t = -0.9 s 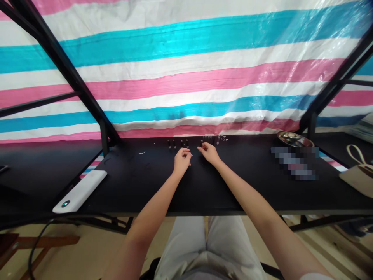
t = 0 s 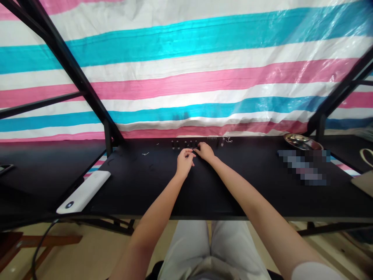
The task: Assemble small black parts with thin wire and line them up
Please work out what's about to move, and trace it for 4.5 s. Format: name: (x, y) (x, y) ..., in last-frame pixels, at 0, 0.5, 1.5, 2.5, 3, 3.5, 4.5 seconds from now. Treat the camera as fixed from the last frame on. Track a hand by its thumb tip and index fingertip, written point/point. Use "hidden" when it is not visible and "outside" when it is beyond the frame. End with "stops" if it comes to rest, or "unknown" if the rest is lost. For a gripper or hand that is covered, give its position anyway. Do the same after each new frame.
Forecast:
small black tube part with silver tip: (223, 142) (223, 142) (214, 143) (207, 153) (206, 155) (209, 159) (210, 162)
left hand: (192, 154)/(192, 152) (194, 155)/(193, 152) (198, 157)/(197, 154) (203, 155)/(200, 152) (204, 156)/(203, 154) (209, 160)/(206, 158) (212, 164)/(208, 162)
right hand: (195, 149)/(197, 148) (223, 139)/(226, 137) (213, 144)/(214, 145) (212, 151)/(209, 151) (212, 154)/(209, 150) (223, 148)/(218, 146) (219, 150)/(212, 147)

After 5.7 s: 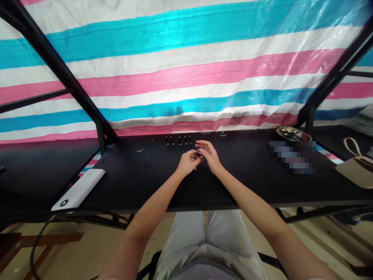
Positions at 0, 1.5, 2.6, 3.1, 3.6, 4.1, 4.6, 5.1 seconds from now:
small black tube part with silver tip: (198, 154) (195, 140) (195, 139) (195, 139) (195, 139) (195, 139) (195, 139) (192, 142)
left hand: (202, 158)/(200, 157) (191, 156)/(192, 154) (191, 155)/(193, 155) stops
right hand: (201, 150)/(199, 144) (195, 144)/(196, 142) (256, 144)/(256, 148) (255, 144)/(254, 145) (246, 147)/(246, 144) (229, 149)/(226, 146) (195, 145)/(196, 140) (194, 142)/(194, 142)

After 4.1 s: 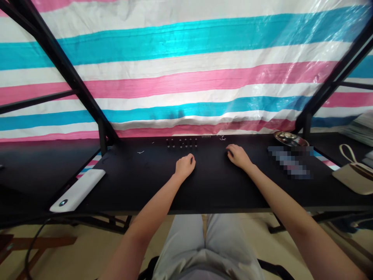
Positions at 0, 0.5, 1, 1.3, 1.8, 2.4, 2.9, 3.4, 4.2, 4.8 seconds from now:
small black tube part with silver tip: (196, 142) (196, 142) (193, 145) (193, 146) (194, 149) (195, 148) (199, 152) stops
left hand: (193, 159)/(194, 160) (193, 159)/(193, 160) (192, 159)/(193, 160) (191, 158)/(192, 159) (190, 157)/(191, 158) (191, 152)/(188, 144) (195, 155)/(196, 151) (194, 155)/(196, 152) (193, 150)/(196, 154) (194, 154)/(196, 152)
right hand: (229, 152)/(226, 150) (195, 148)/(196, 143) (195, 145)/(195, 145) (197, 145)/(196, 145) (197, 145)/(197, 146) (201, 149)/(202, 149) (205, 154)/(205, 152) stops

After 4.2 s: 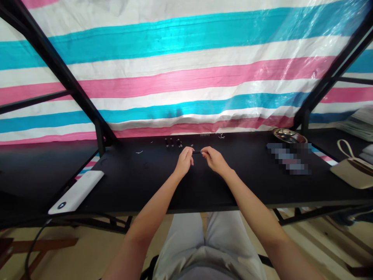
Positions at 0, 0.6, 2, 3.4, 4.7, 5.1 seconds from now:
small black tube part with silver tip: (197, 152) (198, 151) (188, 149) (202, 153) (215, 138) (214, 138)
left hand: (191, 150)/(195, 153) (193, 153)/(195, 151) (185, 145)/(188, 154) (201, 161)/(198, 156) (197, 160)/(198, 161) (197, 160)/(198, 161)
right hand: (204, 154)/(201, 153) (206, 153)/(202, 151) (210, 150)/(208, 147) (204, 153)/(207, 156) (216, 142)/(216, 141) (216, 142)/(217, 141)

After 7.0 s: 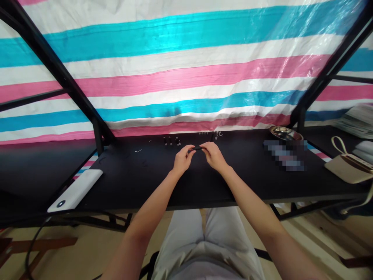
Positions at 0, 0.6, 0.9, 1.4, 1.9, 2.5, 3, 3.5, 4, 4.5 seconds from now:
small black tube part with silver tip: (197, 148) (197, 148) (196, 147) (199, 150) (196, 151) (196, 153) (213, 140) (214, 140) (214, 140) (216, 137)
left hand: (194, 152)/(194, 148) (192, 150)/(193, 148) (191, 150)/(192, 147) (198, 153)/(196, 150) (197, 152)/(196, 150) (197, 154)/(199, 152) (194, 153)/(197, 153) (196, 156)/(199, 156) stops
right hand: (204, 150)/(198, 147) (204, 148)/(202, 152) (206, 147)/(205, 151) (206, 148)/(204, 150) (199, 155)/(197, 156) (197, 156)/(198, 160) (212, 141)/(214, 146) (213, 140)/(214, 142) stops

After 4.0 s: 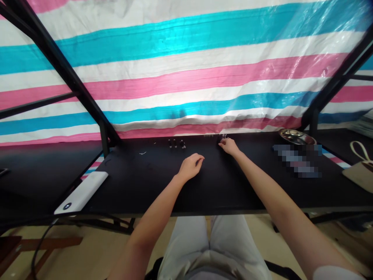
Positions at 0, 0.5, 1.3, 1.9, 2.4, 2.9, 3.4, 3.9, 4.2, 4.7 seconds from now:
small black tube part with silver tip: (184, 145) (184, 145) (184, 145) (185, 144) (190, 144) (202, 149) (204, 153) stops
left hand: (202, 161)/(206, 160) (202, 161)/(205, 161) (195, 160)/(194, 164) (192, 160)/(191, 163) (193, 159)/(192, 163) (196, 153)/(194, 144) (199, 155)/(200, 152) (200, 156)/(201, 153) stops
right hand: (220, 144)/(220, 145) (222, 144)/(222, 145) (196, 151)/(197, 149) (186, 147)/(186, 146) (191, 144)/(192, 145) (211, 151)/(209, 151) (213, 151)/(210, 153) (211, 152)/(211, 158) stops

